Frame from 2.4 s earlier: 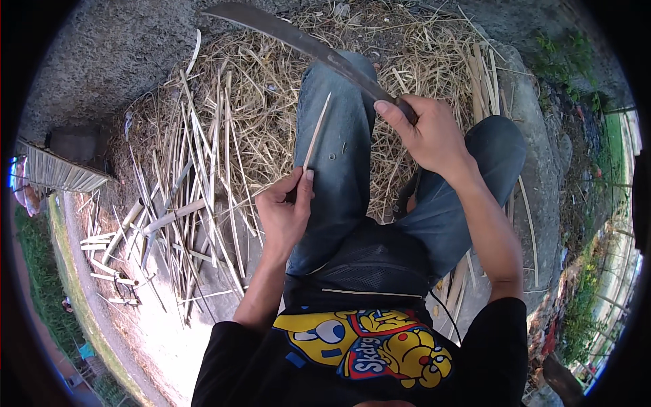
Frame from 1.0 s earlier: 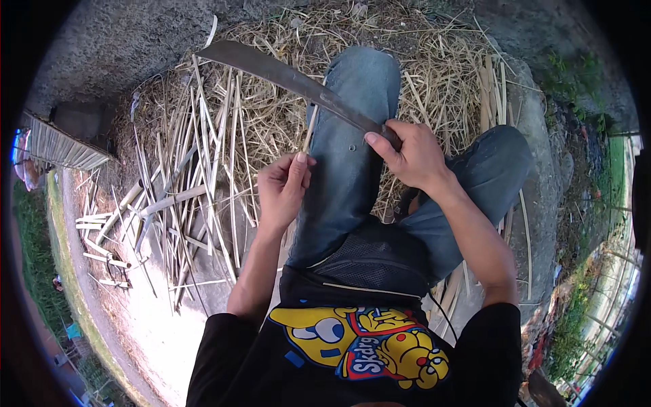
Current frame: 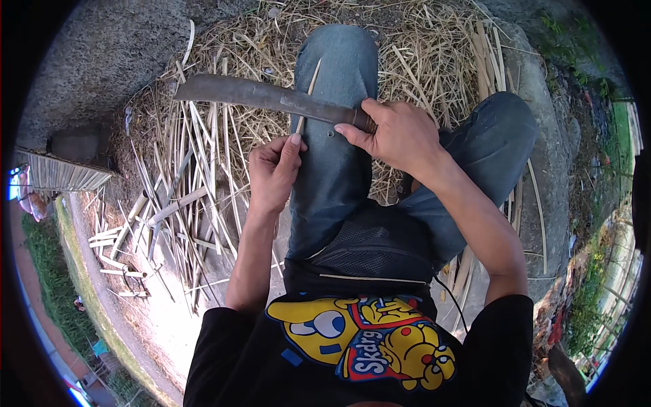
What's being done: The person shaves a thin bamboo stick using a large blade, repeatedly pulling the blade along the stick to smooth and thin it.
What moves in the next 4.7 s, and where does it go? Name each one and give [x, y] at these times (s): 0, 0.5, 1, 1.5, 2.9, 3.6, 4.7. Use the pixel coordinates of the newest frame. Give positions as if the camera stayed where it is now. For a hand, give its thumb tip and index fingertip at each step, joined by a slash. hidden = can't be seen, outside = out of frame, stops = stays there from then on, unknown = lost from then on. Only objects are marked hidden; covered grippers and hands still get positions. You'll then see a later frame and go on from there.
machete with brown handle: [283, 100] [289, 95] [280, 87] [282, 110] [282, 118] [271, 95] [276, 121]
thin pointed bamboo stick: [302, 117] [306, 204] [276, 156] [305, 137] [307, 140] [284, 167] [305, 153]
left hand: [295, 133]/[305, 149] [294, 214]/[300, 222] [275, 173]/[289, 180] [297, 152]/[308, 165] [302, 156]/[308, 171] [280, 185]/[293, 196] [299, 170]/[306, 181]
right hand: [339, 130]/[373, 117] [338, 129]/[372, 118] [344, 130]/[372, 134] [345, 141]/[375, 126] [342, 147]/[373, 128] [349, 141]/[380, 129] [343, 149]/[375, 133]

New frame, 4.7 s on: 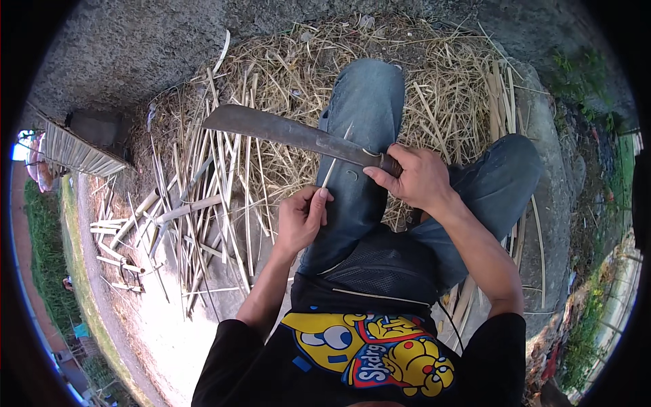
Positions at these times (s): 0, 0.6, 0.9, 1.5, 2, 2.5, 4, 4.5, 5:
machete with brown handle: [308, 138] [320, 122] [309, 136] [318, 115] [308, 148] [311, 138] [344, 76] outside [433, 37]
thin pointed bamboo stick: [330, 172] [297, 206] [324, 176] [304, 195] [334, 174] [304, 204] [371, 163] [356, 75] outside
left hand: [322, 187]/[327, 199] [296, 223]/[295, 222] [319, 196]/[316, 196] [304, 208]/[312, 218] [319, 184]/[329, 209] [292, 212]/[301, 235] [354, 169]/[349, 202] [344, 95]/[366, 128] [443, 7]/[452, 35]
right hand: [367, 171]/[395, 161] [375, 161]/[406, 159] [371, 172]/[399, 162] [377, 161]/[404, 161] [368, 177]/[393, 167] [371, 176]/[399, 169] [409, 159]/[440, 154] [463, 40]/[470, 62] unknown

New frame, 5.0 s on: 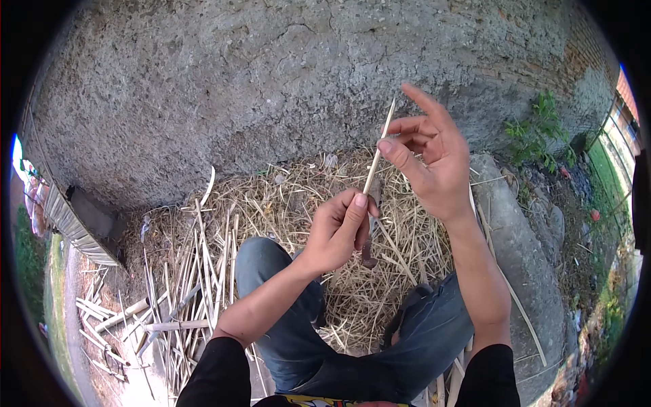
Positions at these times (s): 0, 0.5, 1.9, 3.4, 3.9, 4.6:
machete with brown handle: [371, 198] [371, 198] [371, 198] [385, 207] [374, 218] [276, 291]
thin pointed bamboo stick: [371, 175] [378, 182] [346, 173] [312, 169] [287, 268] [287, 298]
left hand: [359, 192]/[372, 212] [366, 203]/[377, 222] [335, 203]/[355, 218] [307, 191]/[323, 188] [278, 299]/[283, 295] [281, 324]/[282, 320]
right hand: [386, 140]/[403, 90] [388, 155]/[399, 110] [391, 185]/[411, 183] [380, 217]/[380, 230] [386, 244]/[391, 234] [325, 309]/[342, 288]

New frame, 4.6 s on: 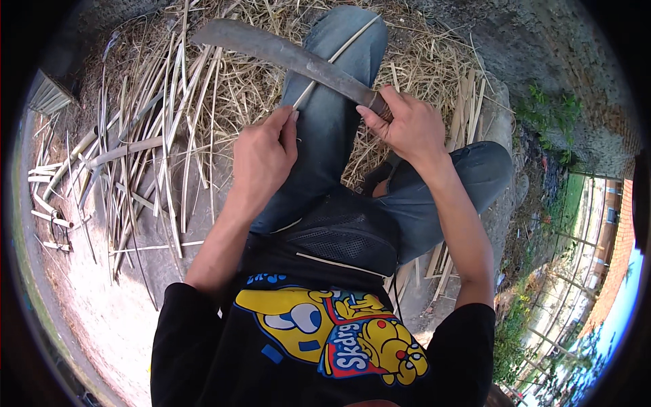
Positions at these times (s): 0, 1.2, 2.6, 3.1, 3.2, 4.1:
machete with brown handle: [310, 65] [322, 52] [329, 34] [308, 53] [309, 49] [343, 25]
left hand: [293, 117]/[291, 115] [292, 127]/[294, 113] [283, 124]/[279, 133] [279, 119]/[276, 128] [282, 119]/[280, 125] [280, 130]/[281, 122]
right hand: [359, 111]/[383, 96] [365, 84]/[383, 82] [363, 79]/[378, 80] [349, 97]/[367, 88] [350, 96]/[370, 84] [371, 78]/[386, 79]

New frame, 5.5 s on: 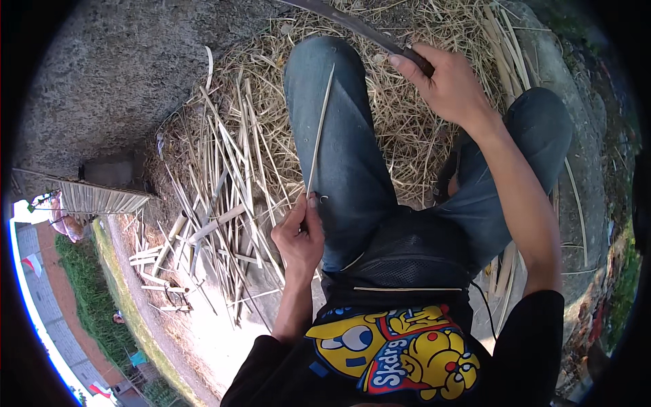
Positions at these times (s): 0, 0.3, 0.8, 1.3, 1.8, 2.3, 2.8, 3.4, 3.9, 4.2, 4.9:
machete with brown handle: [351, 23] [286, 103] [291, 95] [372, 21] [289, 133] [296, 105] [289, 152] [291, 100] [308, 63] [296, 97] [292, 121]
thin pointed bamboo stick: [316, 151] [317, 141] [318, 144] [315, 156] [319, 147] [321, 151] [324, 144] [329, 152] stops
left hand: [311, 199]/[308, 191] [309, 192]/[304, 181] [310, 195]/[304, 184] [307, 205]/[307, 196] [311, 181]/[328, 192] [316, 190]/[330, 200] [319, 187]/[333, 198] [317, 192]/[334, 204] [321, 198]/[337, 210] [326, 195]/[340, 204] [329, 192]/[340, 200]
right hand: [389, 60]/[409, 64] [356, 124]/[384, 106] [362, 125]/[384, 104] [396, 54]/[411, 62] [356, 148]/[383, 123] [365, 116]/[395, 94] [360, 158]/[379, 129] [361, 129]/[383, 100] [370, 110]/[394, 88] [362, 124]/[389, 101] [361, 131]/[383, 102]

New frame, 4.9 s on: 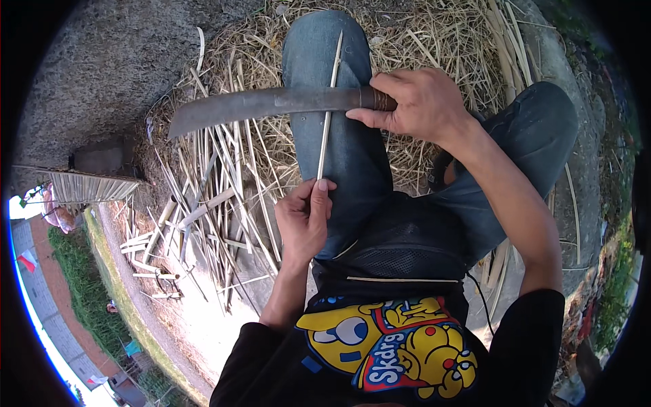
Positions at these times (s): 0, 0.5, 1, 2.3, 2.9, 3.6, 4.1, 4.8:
machete with brown handle: [285, 101] [308, 29] [332, 10] [300, 33] [283, 108] [286, 106] outside hidden
thin pointed bamboo stick: [324, 137] [327, 138] [328, 141] [319, 120] [319, 120] [321, 120] [310, 133] outside
left hand: [322, 176]/[333, 184] [323, 177]/[334, 186] [324, 184]/[334, 190] [312, 174]/[309, 162] [312, 172]/[307, 156] [312, 175]/[308, 155] [301, 186]/[297, 171] [429, 28]/[428, 29]
right hand: [358, 113]/[382, 83] [364, 80]/[393, 65] [376, 52]/[406, 54] [359, 73]/[393, 60] [352, 115]/[383, 92] [357, 113]/[387, 93] outside/[443, 14] outside

